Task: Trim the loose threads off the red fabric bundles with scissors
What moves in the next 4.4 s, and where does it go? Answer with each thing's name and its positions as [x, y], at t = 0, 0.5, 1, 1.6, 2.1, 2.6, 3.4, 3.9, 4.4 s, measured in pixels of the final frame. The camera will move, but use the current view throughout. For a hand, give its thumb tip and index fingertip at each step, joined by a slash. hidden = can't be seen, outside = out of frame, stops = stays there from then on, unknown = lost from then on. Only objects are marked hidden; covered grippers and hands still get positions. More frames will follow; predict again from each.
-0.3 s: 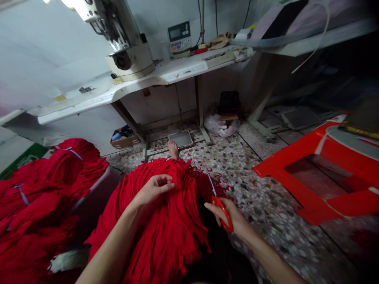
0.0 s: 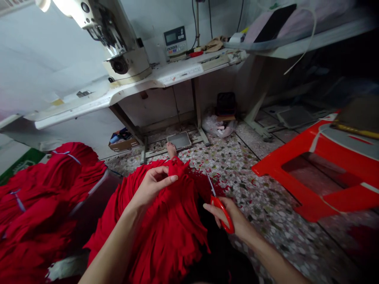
red-handled scissors: [217, 202] [213, 218] [210, 219] [212, 221] [220, 214] [211, 201] [210, 189] [214, 209] [209, 213]
left hand: [177, 177]/[173, 178] [191, 192]/[191, 196] [195, 199]/[193, 205] [202, 206]/[199, 210] [189, 243]/[193, 237] [175, 179]/[169, 180] [197, 228]/[185, 224] [189, 180]/[187, 183] [193, 193]/[192, 195]
right hand: [204, 204]/[215, 215] [205, 224]/[211, 228] [197, 226]/[210, 227] [200, 225]/[210, 227] [207, 218]/[218, 226] [201, 206]/[211, 213] [201, 188]/[200, 197] [204, 213]/[209, 215] [199, 217]/[207, 218]

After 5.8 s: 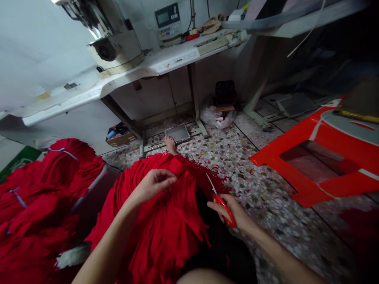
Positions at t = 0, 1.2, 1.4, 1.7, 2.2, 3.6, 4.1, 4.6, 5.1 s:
red-handled scissors: [219, 200] [218, 190] [219, 202] [216, 209] [213, 198] [215, 208] [243, 198] [241, 253] [240, 220]
stack of red fabric pieces: [151, 215] [151, 208] [150, 205] [151, 209] [152, 209] hidden [152, 216] [150, 212] [146, 212]
left hand: [178, 181]/[178, 183] [184, 170]/[181, 169] [191, 174]/[189, 177] [196, 185]/[195, 185] [195, 185]/[195, 186] unknown
right hand: [207, 204]/[217, 211] [203, 196]/[212, 201] [211, 206]/[217, 208] [207, 213]/[213, 214] [203, 202]/[212, 210] [201, 215]/[214, 216] [210, 201]/[214, 207] [156, 125]/[164, 141] [182, 190]/[182, 188]

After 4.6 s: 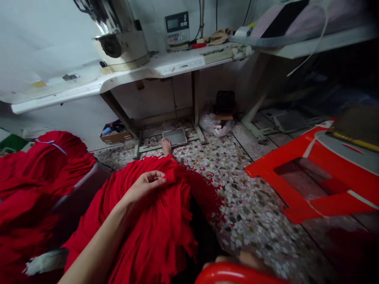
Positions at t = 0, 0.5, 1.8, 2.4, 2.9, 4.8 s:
red-handled scissors: [234, 274] [235, 238] [205, 214] [207, 211] [210, 191] [208, 209]
left hand: [168, 179]/[165, 178] [178, 179]/[179, 183] [191, 196]/[189, 198] [196, 221]/[194, 223] [173, 180]/[169, 180] [184, 184]/[182, 185]
right hand: [156, 127]/[162, 145] [177, 199]/[176, 197] [194, 217]/[202, 220] [195, 212]/[204, 222] [198, 193]/[205, 202] [197, 214]/[203, 214]

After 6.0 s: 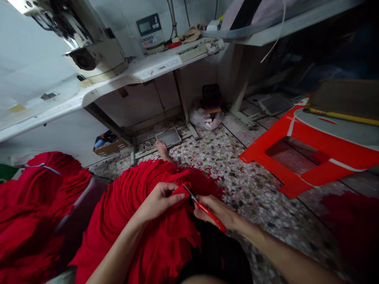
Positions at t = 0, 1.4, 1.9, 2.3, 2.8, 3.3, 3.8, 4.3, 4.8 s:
red-handled scissors: [201, 206] [207, 191] [208, 199] [204, 197] [207, 196] [205, 207] [199, 203] stops
left hand: [188, 196]/[188, 199] [155, 173]/[152, 174] [148, 164]/[144, 157] [174, 180]/[171, 181] [171, 187]/[170, 190] [181, 194]/[179, 193] [182, 195]/[182, 196] [181, 187]/[180, 189] [183, 191]/[181, 194]
right hand: [193, 213]/[202, 214] [196, 196]/[206, 204] [198, 205]/[207, 210] [193, 202]/[203, 207] [196, 202]/[206, 208] [196, 214]/[201, 212] [188, 208]/[201, 211] [189, 210]/[197, 212] [188, 212]/[201, 212]

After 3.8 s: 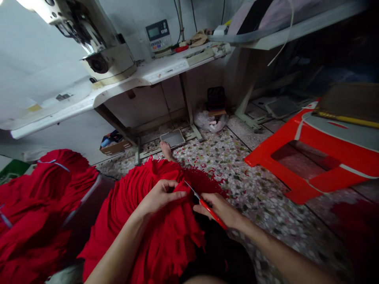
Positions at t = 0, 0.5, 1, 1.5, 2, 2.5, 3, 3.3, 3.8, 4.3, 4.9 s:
red-handled scissors: [204, 204] [204, 205] [204, 206] [202, 204] [211, 197] [208, 189] [193, 173] [191, 170] [206, 201] [199, 203] [200, 205]
left hand: [188, 194]/[187, 195] [187, 186]/[186, 188] [189, 190]/[187, 193] [192, 195]/[190, 198] [158, 179]/[162, 174] [157, 199]/[156, 200] [181, 186]/[177, 176] [183, 185]/[180, 177] [178, 183]/[180, 185] [183, 190]/[184, 193] [188, 197]/[189, 200]
right hand: [194, 208]/[206, 211] [194, 210]/[202, 212] [193, 212]/[206, 212] [191, 210]/[203, 211] [201, 203]/[212, 209] [195, 197]/[206, 199] [177, 186]/[188, 182] [176, 179]/[186, 179] [196, 207]/[204, 205] [190, 212]/[201, 209] [190, 215]/[200, 210]

